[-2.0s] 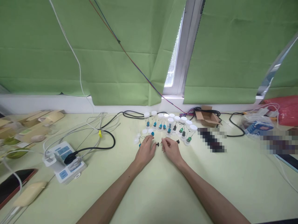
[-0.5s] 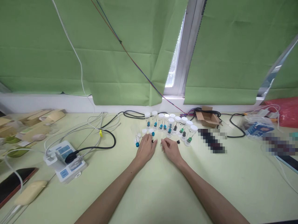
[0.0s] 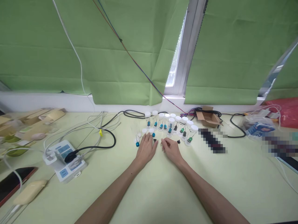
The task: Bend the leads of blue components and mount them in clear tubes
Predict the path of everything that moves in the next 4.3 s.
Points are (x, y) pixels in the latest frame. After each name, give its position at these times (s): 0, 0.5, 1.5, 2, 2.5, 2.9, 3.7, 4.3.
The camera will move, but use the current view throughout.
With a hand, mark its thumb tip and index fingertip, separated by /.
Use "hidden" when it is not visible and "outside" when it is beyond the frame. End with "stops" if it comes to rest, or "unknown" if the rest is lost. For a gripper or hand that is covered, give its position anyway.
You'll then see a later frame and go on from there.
left hand: (158, 141)/(154, 136) (157, 142)/(155, 136) (157, 142)/(155, 140) (156, 141)/(155, 143) stops

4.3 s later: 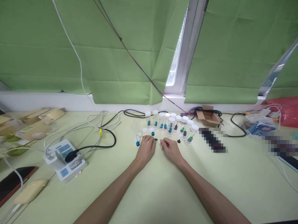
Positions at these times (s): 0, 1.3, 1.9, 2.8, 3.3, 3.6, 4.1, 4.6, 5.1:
right hand: (161, 140)/(163, 148) (161, 140)/(163, 148) (161, 141)/(163, 148) (161, 141)/(163, 149) (164, 138)/(164, 146) stops

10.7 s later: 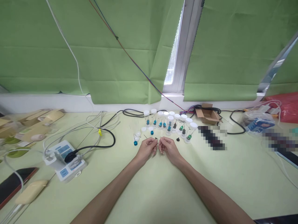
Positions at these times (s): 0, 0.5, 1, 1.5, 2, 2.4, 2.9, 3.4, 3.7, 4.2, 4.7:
left hand: (159, 140)/(157, 145) (159, 140)/(158, 145) (159, 140)/(158, 145) (158, 138)/(156, 145) (156, 136)/(155, 146) (156, 136)/(155, 146) (156, 137)/(155, 146) (157, 137)/(155, 146) (157, 137)/(155, 146) (157, 139)/(154, 148) (153, 138)/(157, 144)

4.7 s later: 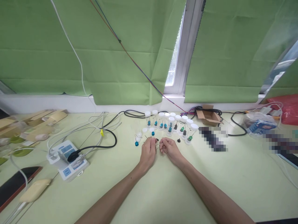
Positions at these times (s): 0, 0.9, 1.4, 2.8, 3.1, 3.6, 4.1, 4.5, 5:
left hand: (154, 139)/(158, 144) (157, 136)/(158, 135) (156, 135)/(159, 139) (159, 138)/(161, 137) (160, 138)/(161, 136) (159, 138)/(160, 137) (157, 141)/(159, 141) (159, 143)/(161, 143) (158, 145)/(160, 148)
right hand: (162, 138)/(161, 143) (165, 136)/(164, 141) (165, 136)/(164, 141) (165, 136)/(164, 140) (165, 136)/(165, 140) (166, 135)/(165, 139) (167, 134)/(166, 139) (166, 135)/(164, 140) (163, 139)/(163, 144)

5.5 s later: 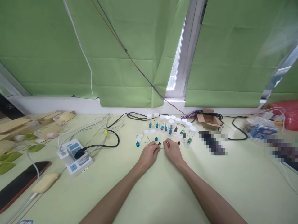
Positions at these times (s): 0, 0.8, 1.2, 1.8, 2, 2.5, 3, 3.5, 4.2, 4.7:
small black chuck piece: (160, 144) (158, 145) (158, 145) (154, 145) (152, 147) stops
blue component with metal stem: (138, 144) (138, 144) (140, 146) (147, 146) (148, 147) stops
thin metal hex key: (162, 148) (170, 147) stops
left hand: (159, 148)/(161, 151) (139, 144)/(137, 147) (141, 146)/(140, 148) (147, 145)/(147, 145) (147, 146)/(148, 146) stops
right hand: (164, 142)/(163, 146) (163, 146)/(156, 145) (162, 146)/(157, 144) (157, 147)/(153, 145) (154, 150)/(150, 147) (154, 150)/(150, 148) (154, 150)/(152, 148) (153, 148)/(153, 149) (155, 146)/(154, 147) (152, 151)/(152, 149)

